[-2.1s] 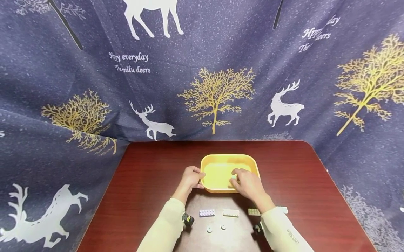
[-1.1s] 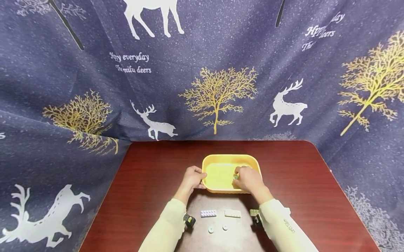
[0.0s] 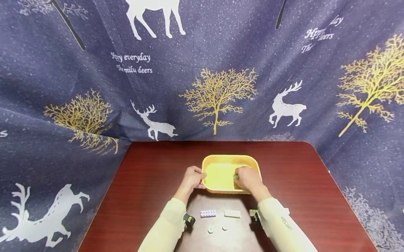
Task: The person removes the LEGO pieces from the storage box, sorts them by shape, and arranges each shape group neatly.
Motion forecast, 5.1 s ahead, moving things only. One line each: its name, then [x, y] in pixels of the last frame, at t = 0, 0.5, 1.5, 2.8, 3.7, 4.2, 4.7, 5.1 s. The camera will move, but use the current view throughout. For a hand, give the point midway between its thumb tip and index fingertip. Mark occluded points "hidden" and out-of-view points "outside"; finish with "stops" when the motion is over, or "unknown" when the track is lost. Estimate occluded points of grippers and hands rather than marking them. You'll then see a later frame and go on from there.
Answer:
small round green LEGO piece: [236, 177] [238, 174] [242, 181] [242, 209] [242, 222] [240, 227] stops
right hand: [237, 181] [235, 176] [239, 183] [240, 212] [240, 227] [239, 232] stops

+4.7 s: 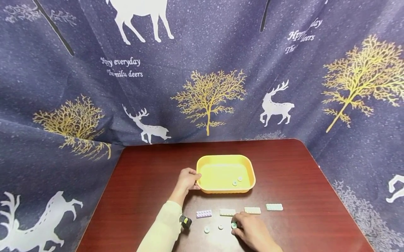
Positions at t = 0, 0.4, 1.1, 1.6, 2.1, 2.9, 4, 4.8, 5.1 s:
right hand: [232, 230] [232, 230] [232, 229] [232, 225] [238, 199] [235, 179] [231, 179] [232, 186] [236, 186]

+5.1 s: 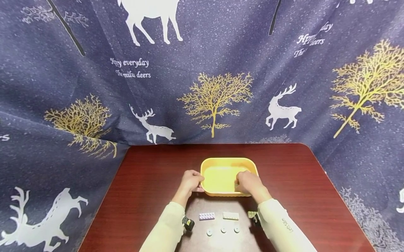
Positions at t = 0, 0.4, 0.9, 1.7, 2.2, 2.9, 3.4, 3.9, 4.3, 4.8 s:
small round green LEGO piece: hidden [238, 184] [240, 180] [242, 180] [246, 189] [253, 200] [255, 210] [254, 218] [254, 223] [254, 226]
right hand: [240, 189] [239, 187] [238, 182] [240, 182] [245, 191] [253, 204] [255, 214] [255, 222] [253, 227] [254, 230]

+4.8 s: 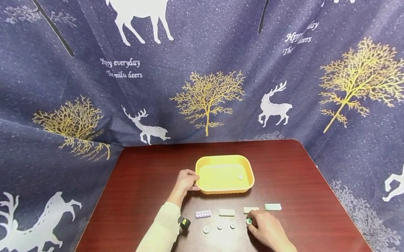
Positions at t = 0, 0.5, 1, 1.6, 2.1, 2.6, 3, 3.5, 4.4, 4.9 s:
right hand: [249, 226] [248, 227] [247, 227] [245, 209] [243, 190] [240, 181] [238, 176] [235, 173] [236, 176] [237, 177]

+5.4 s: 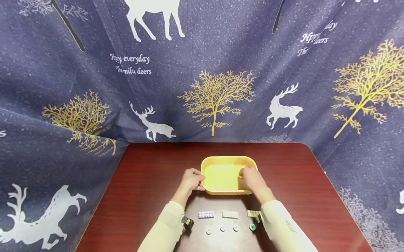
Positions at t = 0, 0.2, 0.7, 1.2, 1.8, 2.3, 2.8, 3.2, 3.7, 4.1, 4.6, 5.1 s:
small round green LEGO piece: [241, 178] [243, 177] [247, 175] [251, 177] [260, 188] [263, 199] [266, 209] [267, 217] [267, 223] [269, 224] stops
right hand: [240, 179] [240, 178] [244, 176] [249, 178] [256, 188] [260, 199] [262, 209] [263, 217] [263, 225] [265, 226] stops

